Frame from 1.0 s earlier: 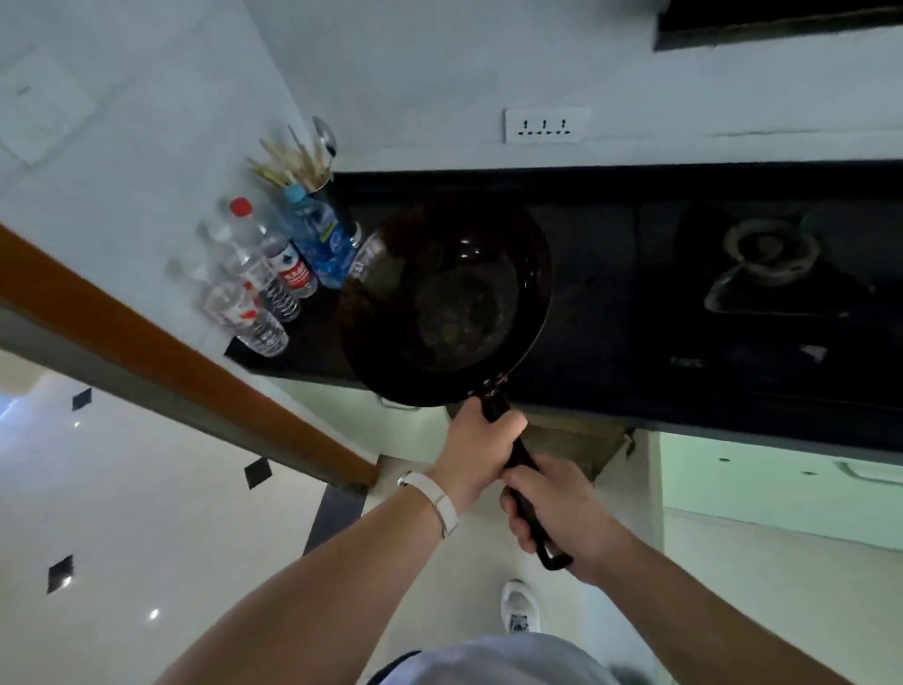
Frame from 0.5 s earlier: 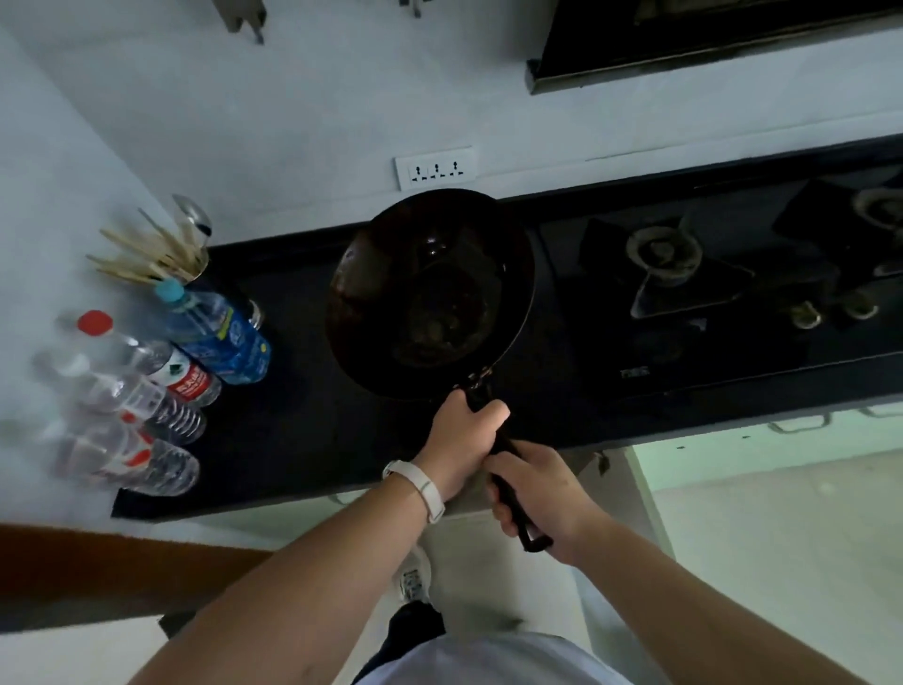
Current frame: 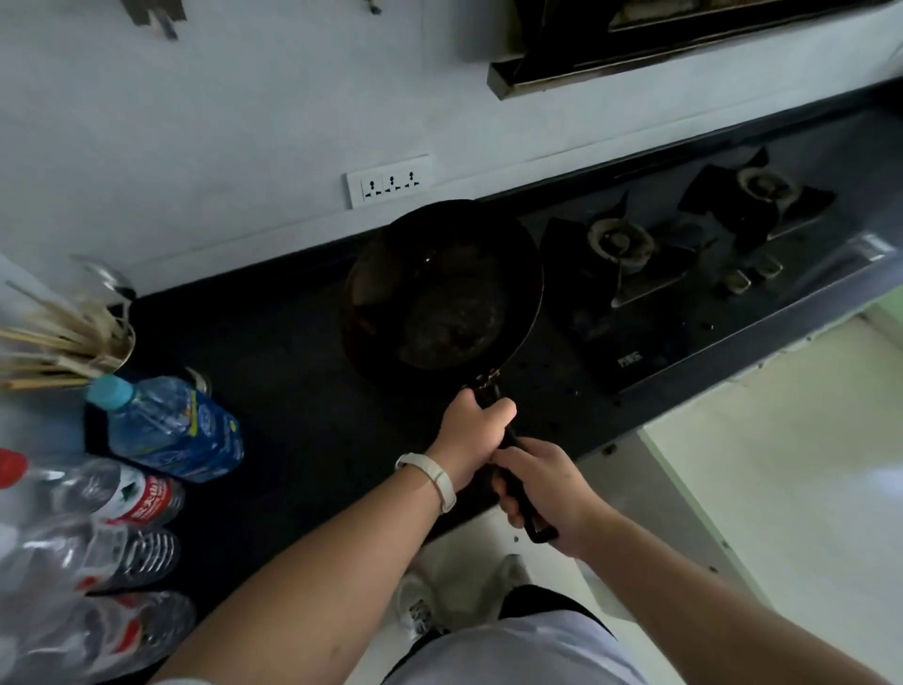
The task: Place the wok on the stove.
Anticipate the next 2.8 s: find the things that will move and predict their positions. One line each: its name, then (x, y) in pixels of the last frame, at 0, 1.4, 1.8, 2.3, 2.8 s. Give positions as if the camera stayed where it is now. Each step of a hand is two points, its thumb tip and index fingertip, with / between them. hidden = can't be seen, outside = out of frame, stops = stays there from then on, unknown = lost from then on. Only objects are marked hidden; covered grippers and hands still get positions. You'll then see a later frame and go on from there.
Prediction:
black wok with long handle: (443, 297) (472, 287) (481, 287) (483, 290) (477, 283)
left hand: (507, 407)/(500, 406) (504, 391)/(482, 383) (452, 404)/(449, 402) (403, 425)/(402, 412) (327, 376)/(318, 348)
right hand: (490, 459)/(488, 472) (471, 436)/(479, 449) (453, 427)/(458, 434) (431, 388)/(411, 360) (377, 357)/(368, 330)

